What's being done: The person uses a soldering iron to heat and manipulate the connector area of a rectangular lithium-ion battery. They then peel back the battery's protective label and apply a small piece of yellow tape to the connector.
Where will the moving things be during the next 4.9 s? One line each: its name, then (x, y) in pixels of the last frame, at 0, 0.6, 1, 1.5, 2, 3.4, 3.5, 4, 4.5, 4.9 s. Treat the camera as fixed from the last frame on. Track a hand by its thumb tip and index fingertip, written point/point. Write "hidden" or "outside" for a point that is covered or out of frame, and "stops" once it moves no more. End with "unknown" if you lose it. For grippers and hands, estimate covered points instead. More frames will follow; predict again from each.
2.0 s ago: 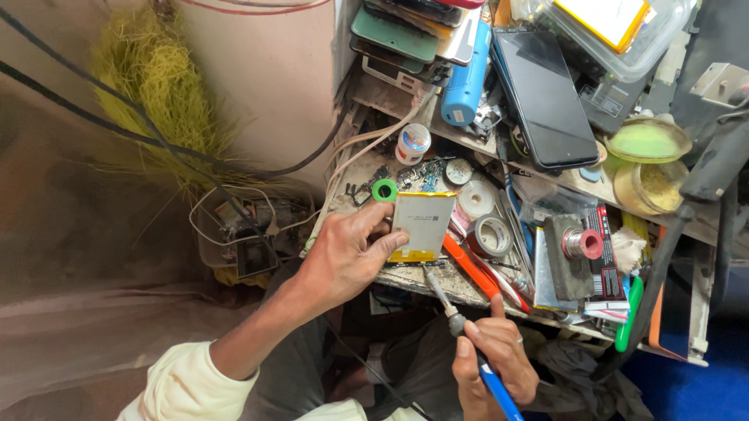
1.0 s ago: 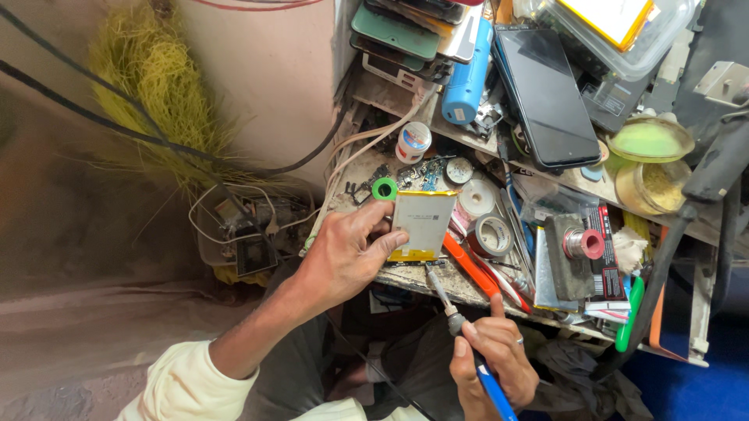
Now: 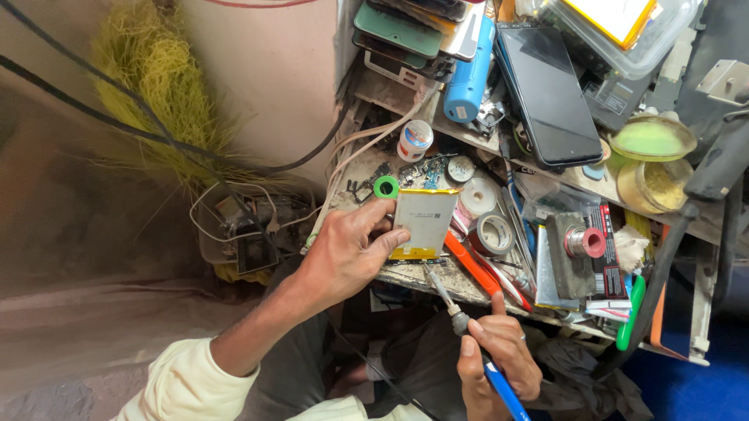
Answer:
silver lithium-ion battery with yellow tape edges: (421, 223) (421, 224) (418, 219) (415, 220) (418, 224) (367, 245) (367, 245) (378, 252) (375, 269) (382, 274)
blue-handled soldering iron: (465, 329) (464, 327) (492, 342) (508, 351) (503, 348) (491, 333) (493, 333) (510, 338) (481, 334) (458, 324)
left hand: (405, 234)/(400, 214) (406, 234)/(400, 213) (402, 230)/(404, 208) (401, 228)/(405, 206) (401, 236)/(404, 213) (369, 263)/(358, 245) (368, 263)/(359, 242) (359, 258)/(369, 240) (348, 275)/(368, 264) (354, 283)/(375, 270)
right hand: (468, 337)/(472, 322) (466, 333)/(470, 321) (499, 350)/(498, 335) (514, 363)/(521, 343) (510, 358)/(514, 340) (497, 344)/(503, 324) (498, 345)/(504, 326) (487, 341)/(515, 325) (448, 328)/(470, 320) (420, 323)/(448, 309)

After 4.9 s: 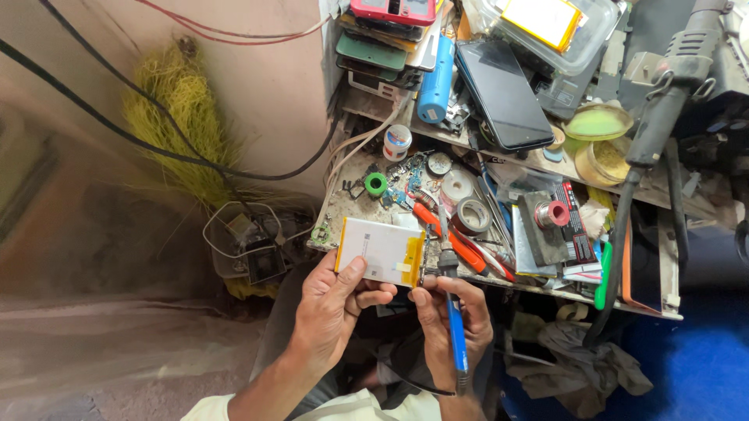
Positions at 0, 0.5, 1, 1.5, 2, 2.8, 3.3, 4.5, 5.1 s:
silver lithium-ion battery with yellow tape edges: (380, 253) (386, 259) (407, 294) (410, 314) (411, 313) (409, 312) (409, 306) (409, 307) (408, 312)
blue-handled soldering iron: (452, 292) (462, 293) (487, 288) (488, 288) (489, 288) (489, 290) (491, 292) (485, 312) (488, 306)
left hand: (355, 258)/(374, 248) (363, 272)/(381, 263) (384, 291)/(390, 271) (400, 286)/(413, 265) (399, 288)/(406, 266) (394, 290)/(402, 268) (395, 293)/(400, 272) stops
right hand: (419, 296)/(441, 280) (422, 301)/(456, 283) (453, 299)/(489, 275) (455, 298)/(487, 272) (452, 295)/(488, 270) (450, 296)/(487, 272) (452, 297)/(487, 278) (444, 305)/(480, 300) (446, 305)/(483, 294)

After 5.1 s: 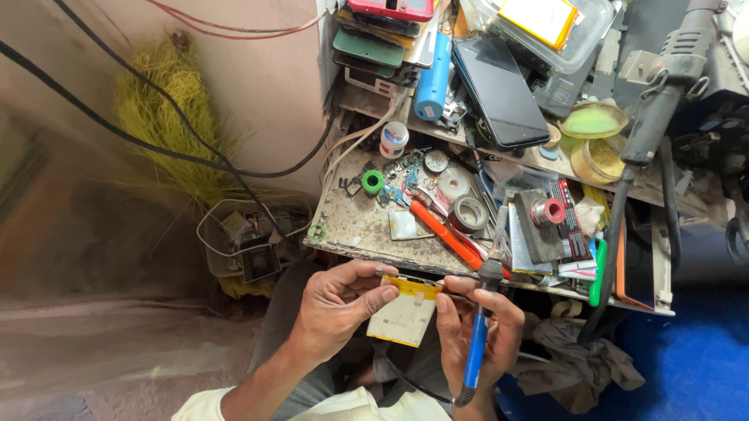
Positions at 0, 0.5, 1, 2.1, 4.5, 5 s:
silver lithium-ion battery with yellow tape edges: (404, 310) (404, 310) (400, 308) (395, 298) hidden (466, 279)
left hand: (388, 294)/(393, 274) (388, 294)/(394, 274) (384, 288)/(385, 261) (375, 282)/(370, 249) unknown
right hand: (442, 303)/(479, 292) (442, 303)/(482, 288) (436, 304)/(476, 283) (427, 313)/(462, 291) unknown

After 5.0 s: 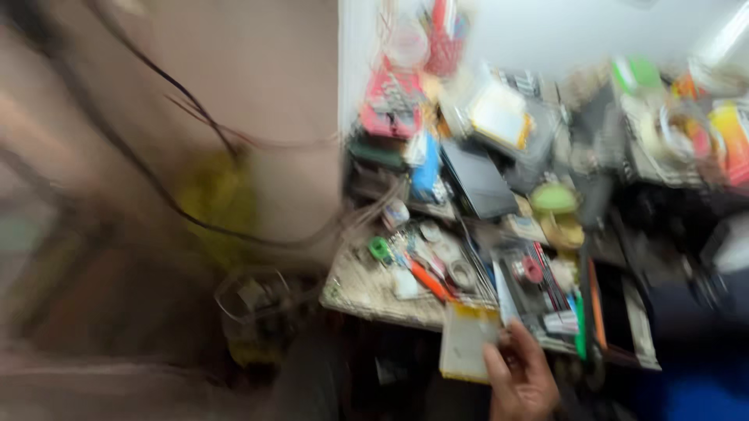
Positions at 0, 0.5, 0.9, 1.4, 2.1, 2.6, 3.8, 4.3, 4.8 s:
silver lithium-ion battery with yellow tape edges: (470, 343) (444, 362) (418, 412) outside outside outside outside outside outside
right hand: (494, 351)/(517, 324) (462, 376)/(476, 348) outside/(448, 387) outside outside outside outside outside outside

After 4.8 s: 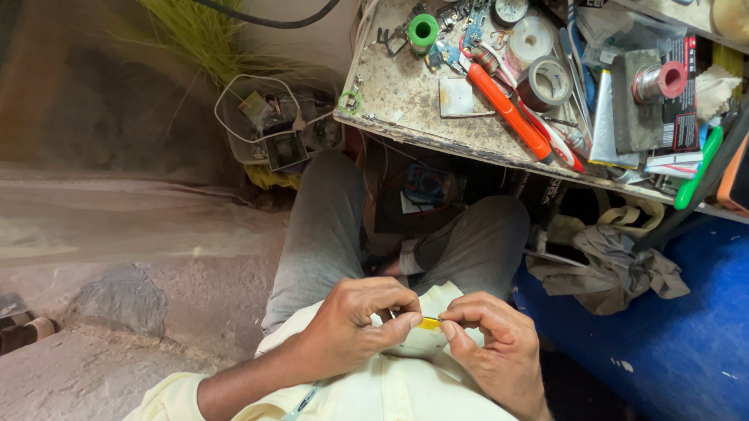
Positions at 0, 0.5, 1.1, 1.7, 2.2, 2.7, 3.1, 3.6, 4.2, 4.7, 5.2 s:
silver lithium-ion battery with yellow tape edges: (419, 337) (421, 338) (419, 342) (423, 349) (416, 333) (414, 322) (414, 323) (416, 324) (419, 325) (421, 301) (415, 307)
left hand: (414, 320)/(417, 312) (412, 325)/(421, 313) (413, 326)/(417, 319) (405, 351)/(414, 328) (408, 315)/(418, 299) (406, 312)/(416, 278) (408, 309)/(414, 281) (409, 312)/(415, 282) (408, 313)/(414, 269) (412, 302)/(412, 273) (409, 302)/(411, 291)
right hand: (442, 328)/(444, 319) (446, 330)/(450, 317) (441, 331)/(441, 321) (444, 352)/(450, 333) (441, 339)/(446, 312) (429, 317)/(438, 297) (426, 317)/(434, 305) (434, 310)/(441, 308) (435, 323)/(466, 288) (439, 297)/(458, 261) (440, 292)/(438, 290)

